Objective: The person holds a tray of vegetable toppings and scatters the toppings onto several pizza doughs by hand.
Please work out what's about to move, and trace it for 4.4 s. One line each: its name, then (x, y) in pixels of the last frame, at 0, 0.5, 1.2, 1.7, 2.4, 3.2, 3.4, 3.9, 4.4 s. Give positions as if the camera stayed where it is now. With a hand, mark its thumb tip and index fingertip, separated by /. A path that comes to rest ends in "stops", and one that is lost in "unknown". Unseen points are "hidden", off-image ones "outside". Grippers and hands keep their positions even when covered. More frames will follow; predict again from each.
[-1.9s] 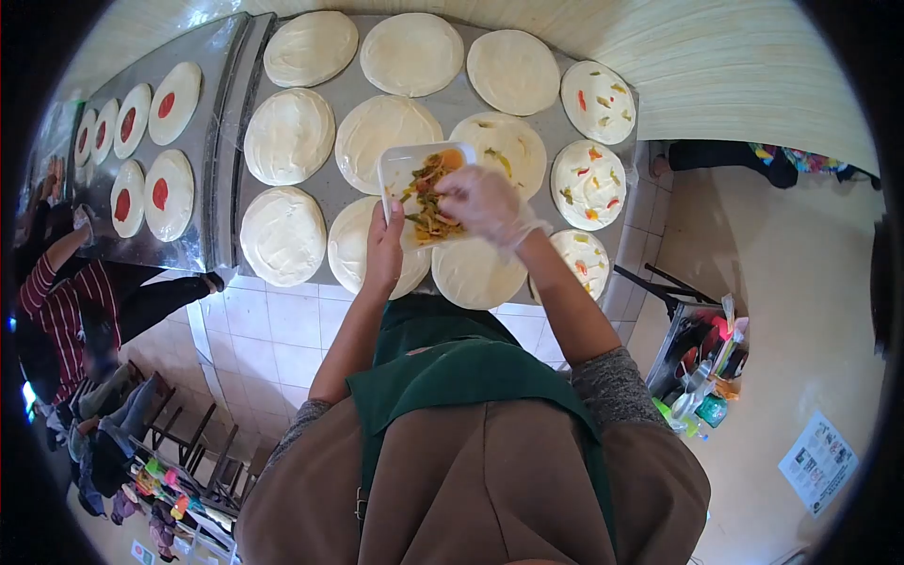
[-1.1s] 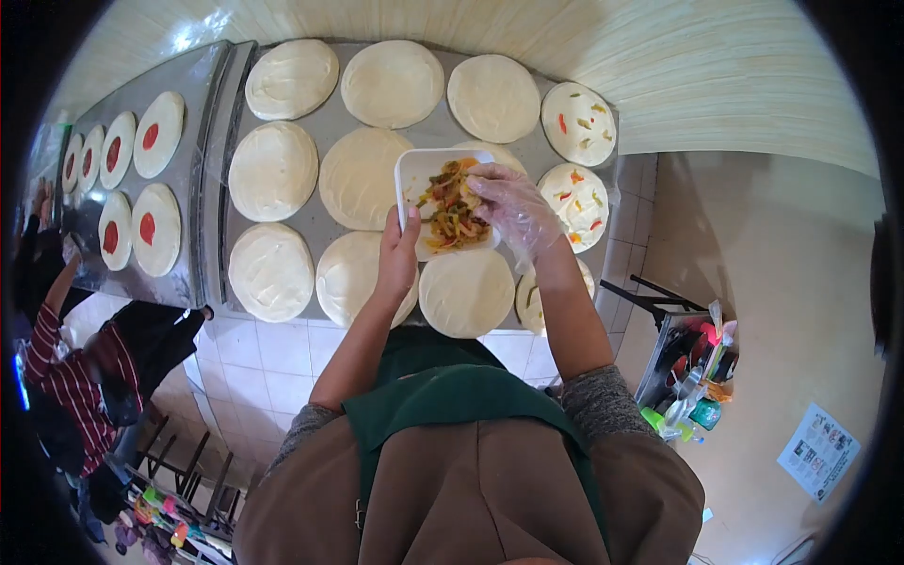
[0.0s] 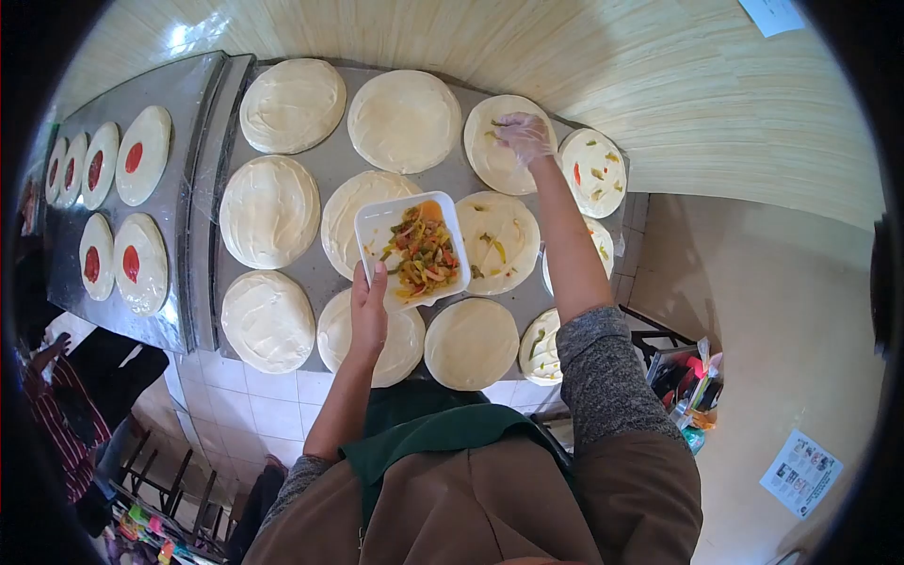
white tray of vegetable toppings: (412, 249) (409, 244) (401, 243) (406, 244) (414, 245) (438, 242) stops
right hand: (495, 132)/(495, 122) (494, 114)/(501, 109) (490, 129)/(491, 123) (491, 148)/(498, 145) (524, 166)/(523, 159) (530, 171)/(527, 169) (516, 177)/(514, 171) (545, 175)/(543, 165) (550, 160)/(549, 158)

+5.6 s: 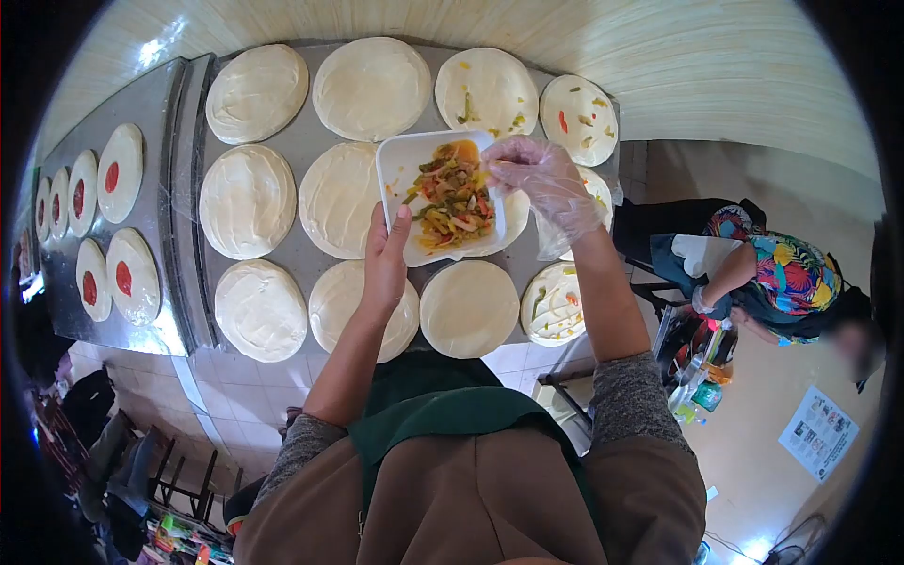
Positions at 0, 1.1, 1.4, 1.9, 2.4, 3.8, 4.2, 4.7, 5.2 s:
white tray of vegetable toppings: (441, 195) (435, 192) (416, 192) (412, 187) (413, 186) (422, 182) (432, 182) (430, 175) (403, 171)
left hand: (404, 205)/(411, 196) (400, 206)/(407, 197) (379, 210)/(383, 196) (375, 208)/(377, 194) (378, 205)/(378, 192) (393, 200)/(390, 186) (402, 199)/(406, 185) (395, 191)/(400, 180) (369, 188)/(373, 176)
right hand: (495, 167)/(489, 163) (505, 140)/(493, 125) (501, 99)/(501, 92) (513, 92)/(512, 90) (490, 79)/(488, 76) (502, 106)/(504, 101) (466, 166)/(460, 162) (494, 131)/(486, 124) (520, 78)/(518, 71)

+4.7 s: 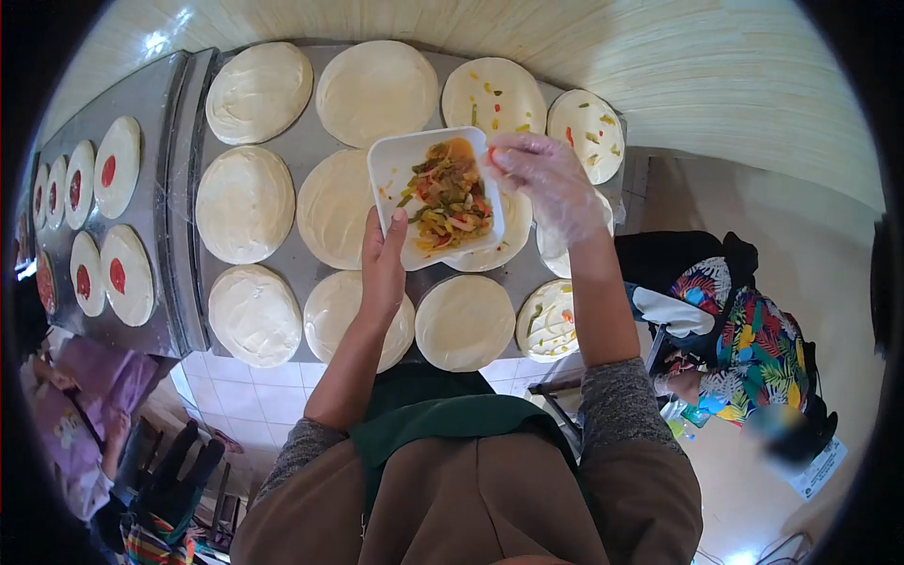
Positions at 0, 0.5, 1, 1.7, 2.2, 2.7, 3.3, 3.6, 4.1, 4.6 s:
white tray of vegetable toppings: (435, 195) (407, 188) (410, 188) (405, 186) (398, 185) (488, 260) (549, 325) (524, 331) (469, 356) (480, 344)
left hand: (398, 211)/(403, 197) (371, 205)/(375, 190) (376, 205)/(377, 187) (371, 205)/(373, 187) (364, 206)/(362, 191) (467, 285)/(453, 268) (533, 346)/(517, 323) (497, 349)/(491, 329) (433, 376)/(434, 348) (442, 369)/(443, 343)
right hand: (504, 154)/(496, 145) (530, 91)/(528, 84) (473, 177)/(469, 169) (517, 74)/(517, 70) (532, 108)/(526, 102) (506, 287)/(504, 280) (584, 331)/(569, 310) (551, 334)/(541, 314) (502, 353)/(488, 332) (534, 345)/(519, 317)

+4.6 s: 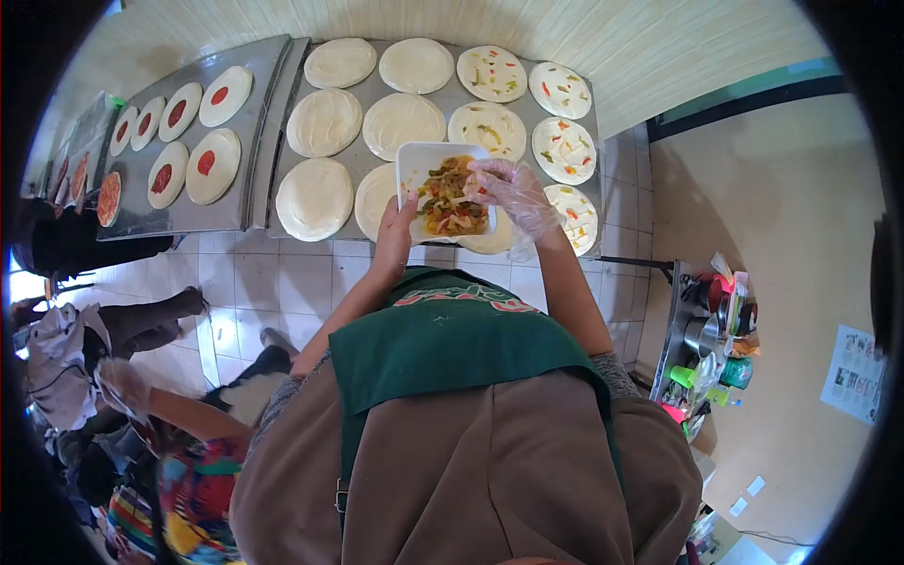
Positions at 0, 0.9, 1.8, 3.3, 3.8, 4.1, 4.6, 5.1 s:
white tray of vegetable toppings: (445, 192) (372, 216) (357, 218) (381, 217) (383, 213) (381, 212) (378, 217) (371, 220)
left hand: (410, 194)/(421, 192) (341, 235)/(351, 230) (324, 237)/(336, 231) (350, 237)/(358, 232) (353, 231)/(358, 226) (350, 230)/(355, 225) (347, 234)/(352, 227) (341, 239)/(347, 232)
right hand: (475, 183)/(471, 170) (473, 202)/(474, 199) (507, 185)/(504, 187) (527, 217)/(524, 211) (517, 225)/(516, 219) (519, 225)/(522, 220) (498, 239)/(504, 233) (497, 230)/(498, 227)

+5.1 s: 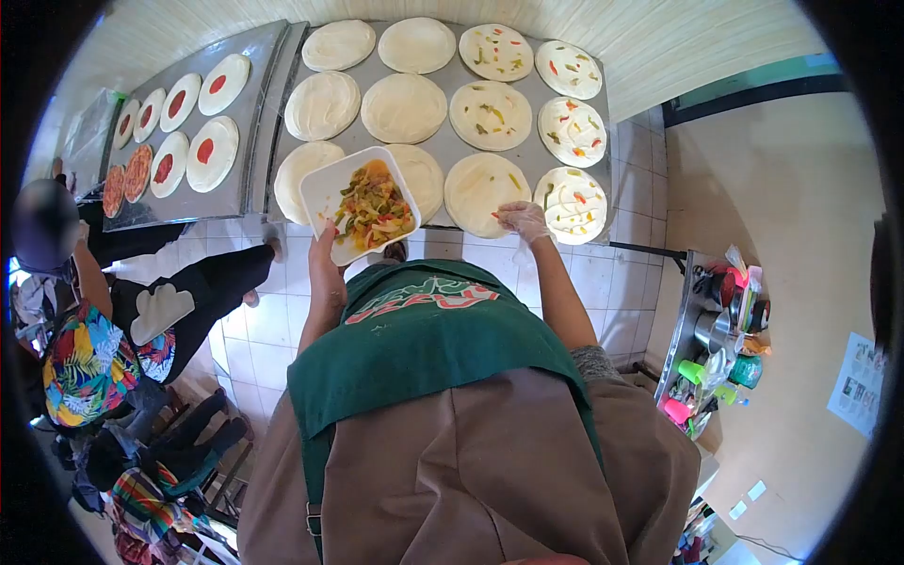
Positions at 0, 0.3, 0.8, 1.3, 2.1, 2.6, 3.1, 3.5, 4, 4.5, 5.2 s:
white tray of vegetable toppings: (360, 203) (360, 203) (376, 196) (383, 189) (385, 194) (359, 203) (351, 210) (352, 209) (353, 208) (360, 207) (374, 219)
left hand: (328, 224)/(337, 217) (328, 223)/(337, 216) (342, 212)/(354, 199) (347, 200)/(361, 190) (347, 206)/(360, 196) (325, 220)/(333, 210) (317, 229)/(326, 219) unknown
right hand: (499, 214)/(500, 210) (502, 216)/(501, 213) (408, 195)/(406, 186) (393, 194)/(387, 181) (422, 162)/(419, 162) (466, 205)/(472, 206) (498, 196)/(495, 184) (488, 193)/(489, 184) (491, 194)/(488, 189) (507, 183)/(509, 183) (384, 225)/(379, 221)

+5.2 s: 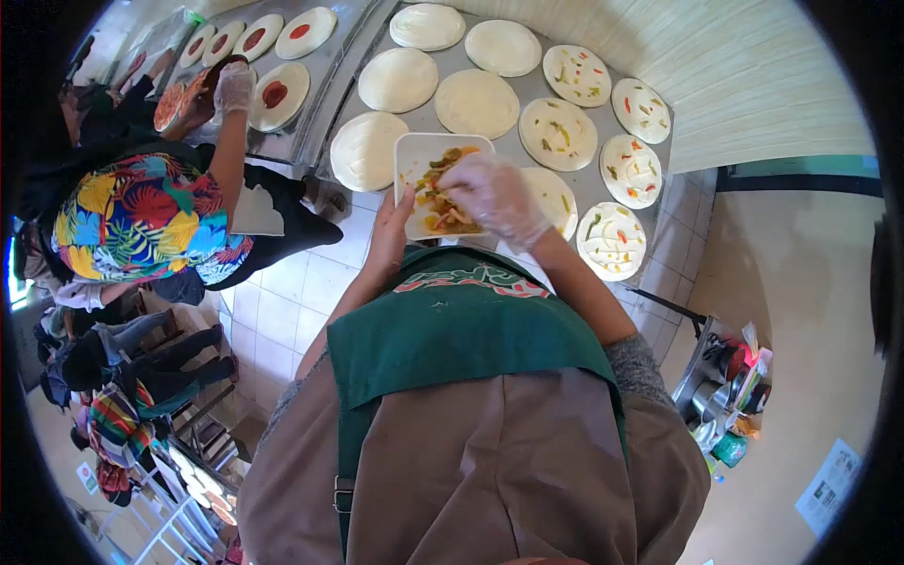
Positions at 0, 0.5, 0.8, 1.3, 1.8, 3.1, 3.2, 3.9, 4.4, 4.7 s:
white tray of vegetable toppings: (442, 185) (438, 200) (432, 201) (405, 208) (409, 205) (436, 201) (433, 200) (423, 208) (391, 190) (369, 174)
left hand: (408, 189)/(418, 181) (399, 206)/(410, 198) (390, 206)/(406, 201) (365, 218)/(379, 212) (372, 213)/(385, 205) (396, 207)/(405, 200) (393, 207)/(402, 201) (384, 214)/(397, 206) (353, 188)/(374, 185) (336, 173)/(355, 173)
right hand: (455, 189)/(450, 185) (416, 208)/(424, 201) (466, 186)/(455, 180) (523, 188)/(525, 185) (529, 178)/(532, 179) (560, 195)/(562, 190) (556, 188)/(557, 187) (456, 200)/(456, 193) (409, 181)/(407, 176) (418, 159)/(417, 154)

